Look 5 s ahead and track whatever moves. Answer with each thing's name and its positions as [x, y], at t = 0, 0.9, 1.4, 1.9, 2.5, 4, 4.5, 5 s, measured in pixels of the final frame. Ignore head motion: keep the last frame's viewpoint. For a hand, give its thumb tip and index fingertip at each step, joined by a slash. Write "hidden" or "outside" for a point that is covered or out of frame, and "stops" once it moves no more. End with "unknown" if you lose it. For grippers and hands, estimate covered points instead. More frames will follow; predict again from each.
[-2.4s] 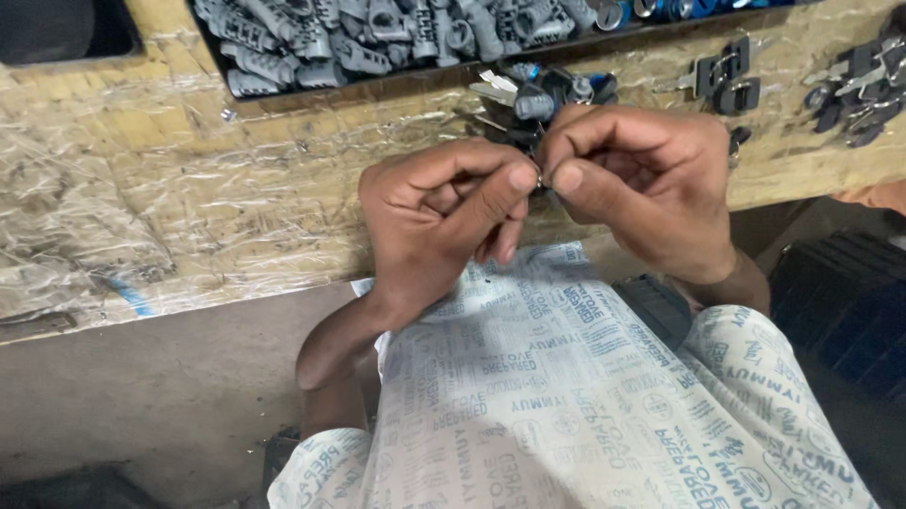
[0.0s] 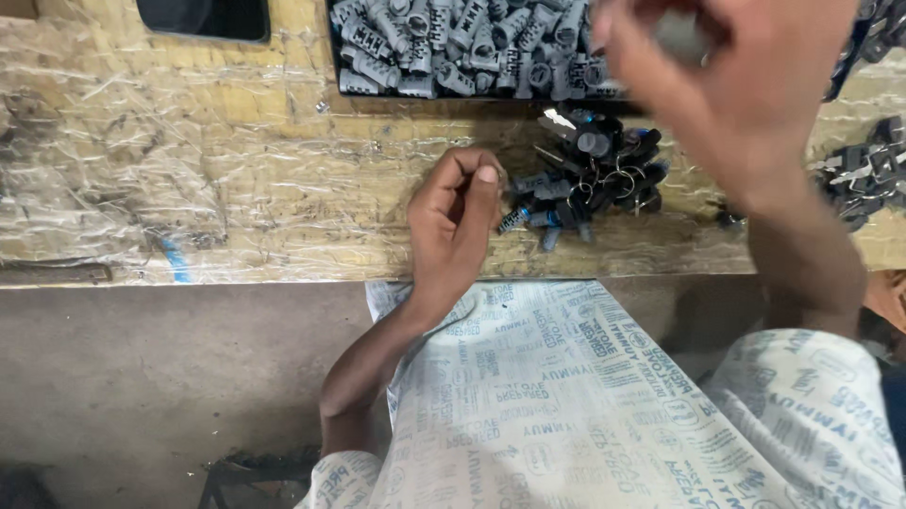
grey slotted lock cylinder: hidden hidden hidden [613, 3] [596, 241] [430, 194] [436, 196] [491, 238]
left hand: [497, 175]/[508, 180] [548, 220]/[558, 221] [502, 191]/[516, 197] [503, 176]/[524, 188] [565, 227]/[561, 249] [428, 187]/[417, 175] [429, 191]/[421, 180] [490, 241]/[485, 229]
right hand: [603, 114]/[617, 106] [578, 228]/[602, 216] [664, 43]/[662, 33] [619, 62]/[617, 44] [573, 251]/[602, 203] unknown

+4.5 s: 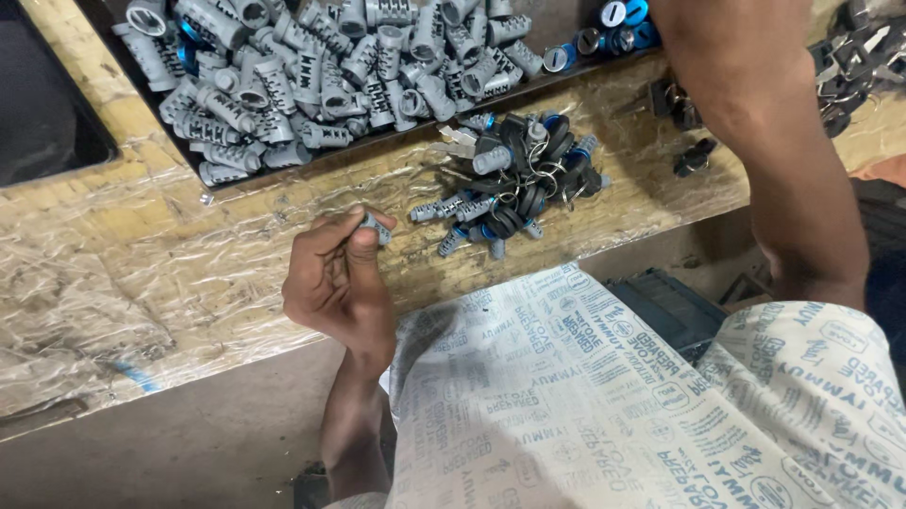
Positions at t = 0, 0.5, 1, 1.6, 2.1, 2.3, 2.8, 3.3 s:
bunch of black keys with lock cylinders: [512, 177] [512, 177] [512, 177] [512, 177] [493, 177] [510, 170] [469, 195] [507, 215]
grey slotted lock cylinder: [375, 228] [438, 260] hidden hidden hidden hidden hidden hidden
blue lock cap: hidden hidden hidden [482, 317] [378, 262] [400, 267] [387, 255] [422, 222]
left hand: [365, 227]/[356, 216] [438, 264]/[429, 254] [507, 309]/[492, 281] [475, 326]/[492, 308] [374, 262]/[384, 239] [396, 267]/[408, 243] [383, 258]/[393, 232] [424, 243]/[425, 204]
right hand: [669, 20]/[670, 17] [595, 81]/[594, 78] [512, 340]/[511, 297] [479, 310]/[475, 310] [512, 189]/[529, 159] [572, 203]/[588, 186] [460, 154]/[480, 111] [595, 208]/[558, 160]

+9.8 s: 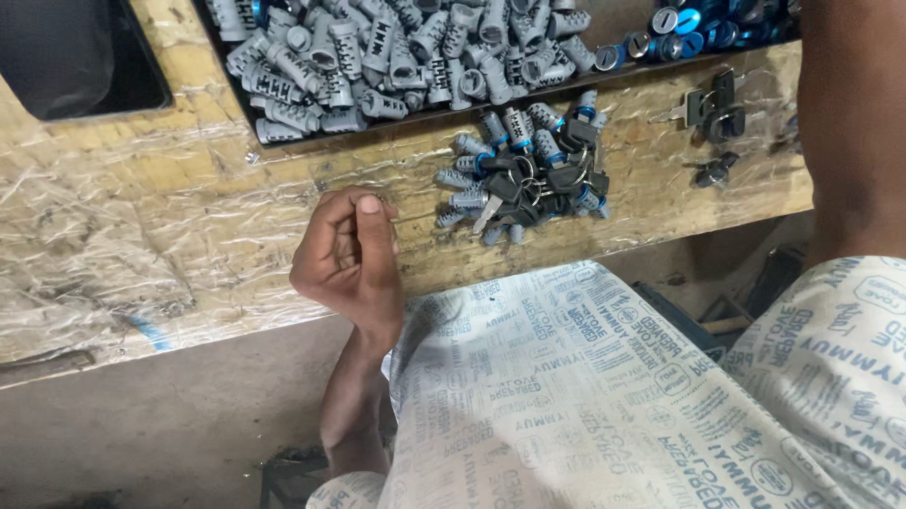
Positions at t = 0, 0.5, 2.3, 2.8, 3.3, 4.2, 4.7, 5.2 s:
tiny metal shutter with spring: hidden hidden hidden hidden hidden [533, 201] [476, 192] [457, 193]
left hand: [364, 201]/[375, 196] [440, 199]/[449, 194] [434, 172]/[438, 173] [429, 180]/[436, 182] [405, 169]/[424, 168] [525, 223]/[534, 220] [459, 198]/[480, 196] [435, 191]/[465, 198]

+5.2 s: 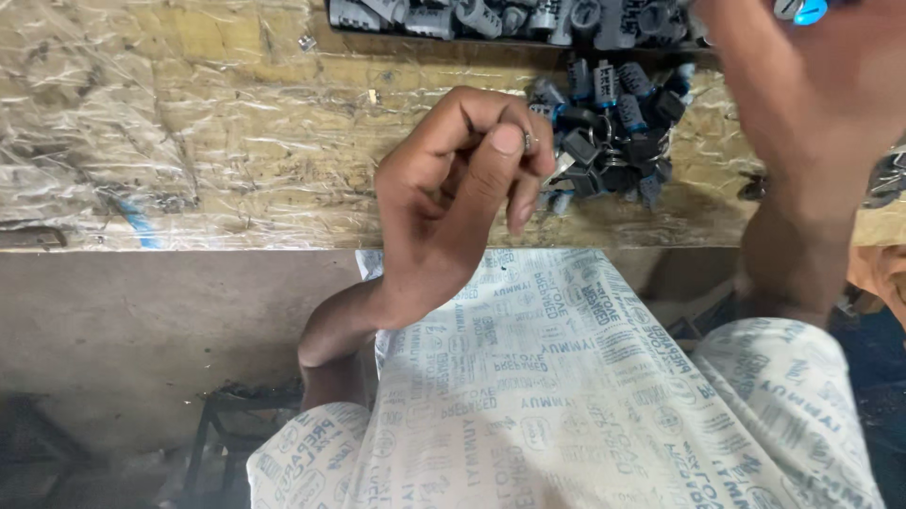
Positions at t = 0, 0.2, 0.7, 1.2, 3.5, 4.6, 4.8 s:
grey slotted lock cylinder: hidden [631, 189] [611, 225] [580, 228] [494, 218] hidden hidden
blue lock cap: hidden hidden hidden hidden hidden [514, 242] [493, 272]
tiny metal shutter with spring: [529, 141] [580, 195] [604, 251] hidden hidden hidden hidden
left hand: [509, 133]/[534, 151] [551, 180]/[578, 196] [583, 229]/[583, 256] [562, 224]/[557, 238] [493, 215]/[485, 196] [532, 262]/[535, 243] [507, 264]/[520, 242]
right hand: [688, 68]/[728, 35] [647, 186]/[682, 154] [630, 199]/[619, 183] [637, 221]/[607, 196] [713, 107]/[713, 103] [512, 265]/[541, 254] [513, 273]/[505, 258]

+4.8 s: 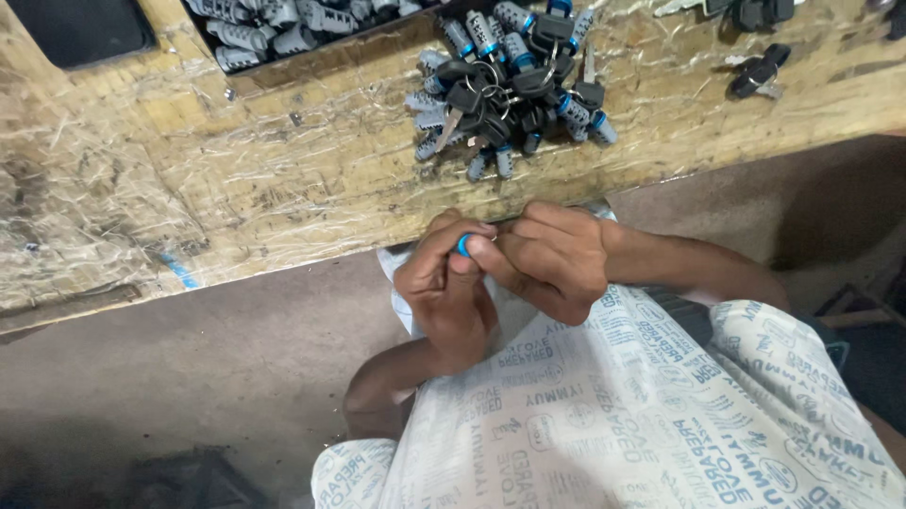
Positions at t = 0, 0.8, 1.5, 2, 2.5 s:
blue lock cap: [464, 246] [443, 116] [433, 128] hidden hidden
left hand: [471, 234]/[488, 212] [451, 130]/[449, 109] [421, 144]/[430, 104] [457, 120]/[450, 78] [390, 113]/[395, 105]
right hand: [490, 244]/[469, 229] [530, 93]/[542, 87] [486, 116]/[488, 105] unknown

